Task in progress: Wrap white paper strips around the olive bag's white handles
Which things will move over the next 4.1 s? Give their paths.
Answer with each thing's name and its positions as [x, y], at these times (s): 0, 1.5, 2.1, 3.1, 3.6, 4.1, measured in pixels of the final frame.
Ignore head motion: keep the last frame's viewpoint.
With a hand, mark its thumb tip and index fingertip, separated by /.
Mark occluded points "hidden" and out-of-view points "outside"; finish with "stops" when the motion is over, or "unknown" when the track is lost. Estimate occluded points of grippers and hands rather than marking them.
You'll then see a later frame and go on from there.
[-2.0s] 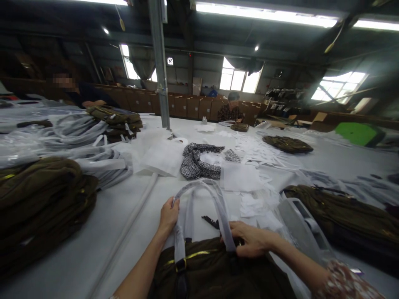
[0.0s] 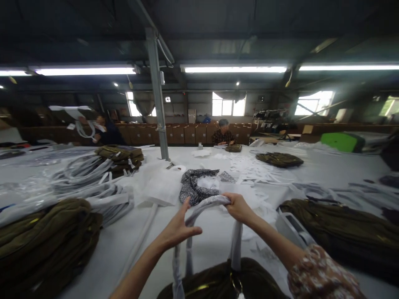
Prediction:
olive bag with white handles: [218, 284] [269, 284] [259, 276] [252, 292] [249, 292] outside
left hand: [201, 231]/[192, 199] [226, 223]/[220, 241] [217, 217]/[210, 230] [191, 224]/[189, 240] [188, 235]/[187, 255] [192, 239]/[189, 256]
right hand: [227, 207]/[218, 206] [230, 230]/[227, 226] [227, 227]/[224, 223] [293, 225]/[290, 227] [268, 231]/[267, 238] outside

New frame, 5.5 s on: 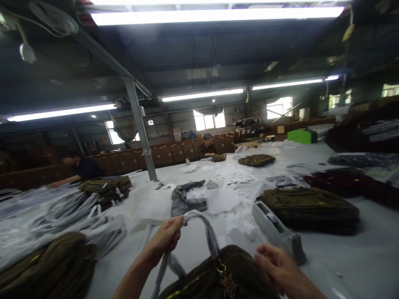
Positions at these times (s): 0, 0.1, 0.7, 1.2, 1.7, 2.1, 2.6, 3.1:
olive bag with white handles: [218, 278] [209, 280] [234, 268] [236, 263] [211, 273] [226, 275] [224, 276] [206, 281]
small white strip: hidden [223, 245] [198, 226] [189, 220] [186, 223] stops
left hand: [184, 216]/[185, 226] [184, 218]/[185, 227] [189, 225]/[189, 240] [195, 226]/[198, 228] [191, 228]/[193, 234] [193, 224]/[193, 233] [194, 228]/[193, 238] [194, 228]/[194, 232]
right hand: [253, 253]/[254, 261] [236, 254]/[238, 265] [199, 238]/[198, 243] [205, 239]/[197, 230] [215, 245]/[204, 234] [201, 250]/[202, 235] [193, 235]/[192, 249] [203, 237]/[198, 235]

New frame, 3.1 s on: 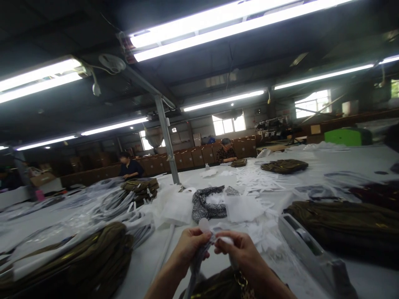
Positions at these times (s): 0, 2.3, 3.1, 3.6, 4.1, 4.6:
olive bag with white handles: [224, 287] outside [217, 278] [215, 284] [225, 295] [231, 295]
small white strip: [205, 227] [215, 205] [213, 199] [208, 198] [216, 197] [219, 199]
left hand: [213, 232]/[213, 237] [217, 209]/[213, 209] [211, 191]/[212, 195] [205, 187]/[205, 191] [215, 225]/[212, 213] [210, 210]/[207, 218]
right hand: [221, 242]/[217, 239] [218, 210]/[221, 203] [217, 209]/[215, 208] [212, 218]/[205, 215] [217, 215]/[209, 213] [223, 224]/[225, 202]

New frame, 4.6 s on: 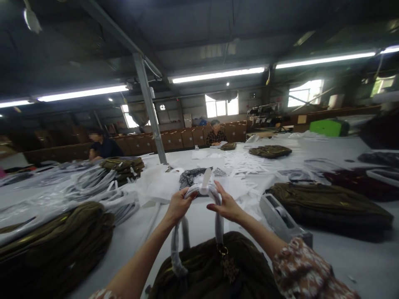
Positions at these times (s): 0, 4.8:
olive bag with white handles: [212, 270] [267, 262]
right hand: [209, 205]/[213, 184] outside

